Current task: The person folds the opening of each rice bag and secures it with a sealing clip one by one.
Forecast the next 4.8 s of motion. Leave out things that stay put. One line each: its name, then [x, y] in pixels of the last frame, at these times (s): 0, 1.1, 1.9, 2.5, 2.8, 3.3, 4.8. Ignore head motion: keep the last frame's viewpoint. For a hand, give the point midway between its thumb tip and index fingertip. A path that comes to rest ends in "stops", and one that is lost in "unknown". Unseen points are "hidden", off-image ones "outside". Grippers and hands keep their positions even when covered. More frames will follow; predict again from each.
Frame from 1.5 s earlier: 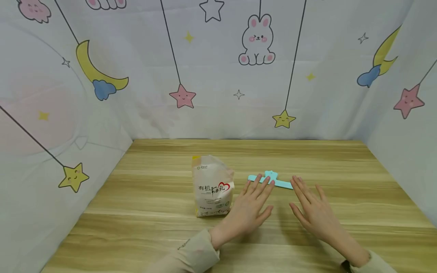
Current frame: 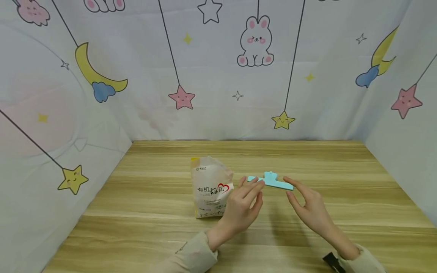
left hand: [258, 187] [241, 173] [229, 160] [218, 154] [216, 152] [215, 152] [223, 158]
right hand: [281, 184] [268, 180] [258, 181] [249, 177] [246, 173] [238, 170] [225, 168]

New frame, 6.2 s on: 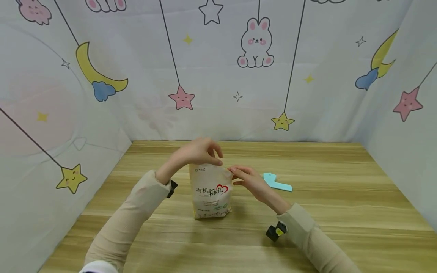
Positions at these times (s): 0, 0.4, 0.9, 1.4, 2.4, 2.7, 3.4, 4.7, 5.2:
left hand: [218, 161] [215, 163] [214, 166] [213, 167] [212, 170] [212, 169] [209, 168] stops

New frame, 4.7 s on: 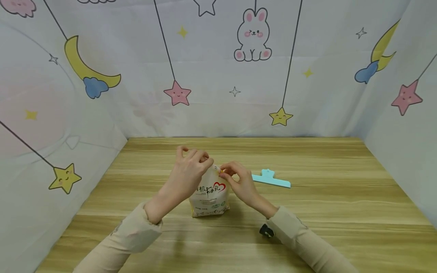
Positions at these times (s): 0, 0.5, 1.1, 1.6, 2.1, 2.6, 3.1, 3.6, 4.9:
right hand: [216, 171] [215, 168] [212, 167] [215, 170] [216, 172] [217, 172] [221, 173] [227, 172] [250, 170]

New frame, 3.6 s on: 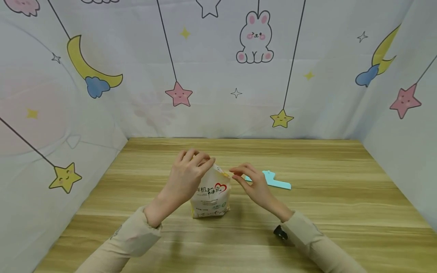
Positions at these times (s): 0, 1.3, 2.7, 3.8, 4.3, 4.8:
right hand: [228, 173] [251, 171] [258, 176] stops

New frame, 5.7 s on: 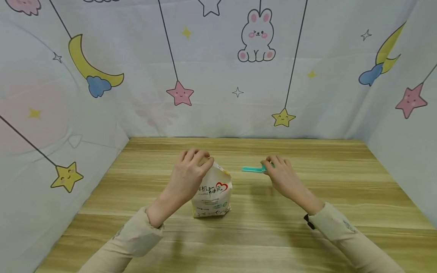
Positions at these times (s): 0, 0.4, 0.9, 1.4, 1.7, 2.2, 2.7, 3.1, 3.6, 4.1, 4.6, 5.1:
turquoise sealing clip: [264, 169] [260, 165] [252, 164] [246, 160] [242, 160] [235, 161] [230, 163] [228, 166] [226, 165] [225, 165] [223, 165] [221, 164]
left hand: [205, 162] [205, 161] [205, 161] [205, 161] [204, 160] [204, 160] [209, 156] [207, 157] [205, 160] [201, 158] stops
right hand: [258, 168] [256, 163] [252, 160] [250, 154] [244, 153] [237, 154] [232, 156] [228, 157] [227, 157] [226, 156] [224, 155] [221, 154]

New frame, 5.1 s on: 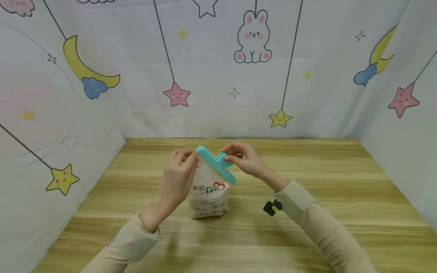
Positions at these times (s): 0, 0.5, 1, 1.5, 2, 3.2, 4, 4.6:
left hand: [196, 157] [195, 157] [196, 158] [200, 154] [205, 152] stops
right hand: [219, 155] [219, 155] [218, 155] [219, 157] [223, 173] stops

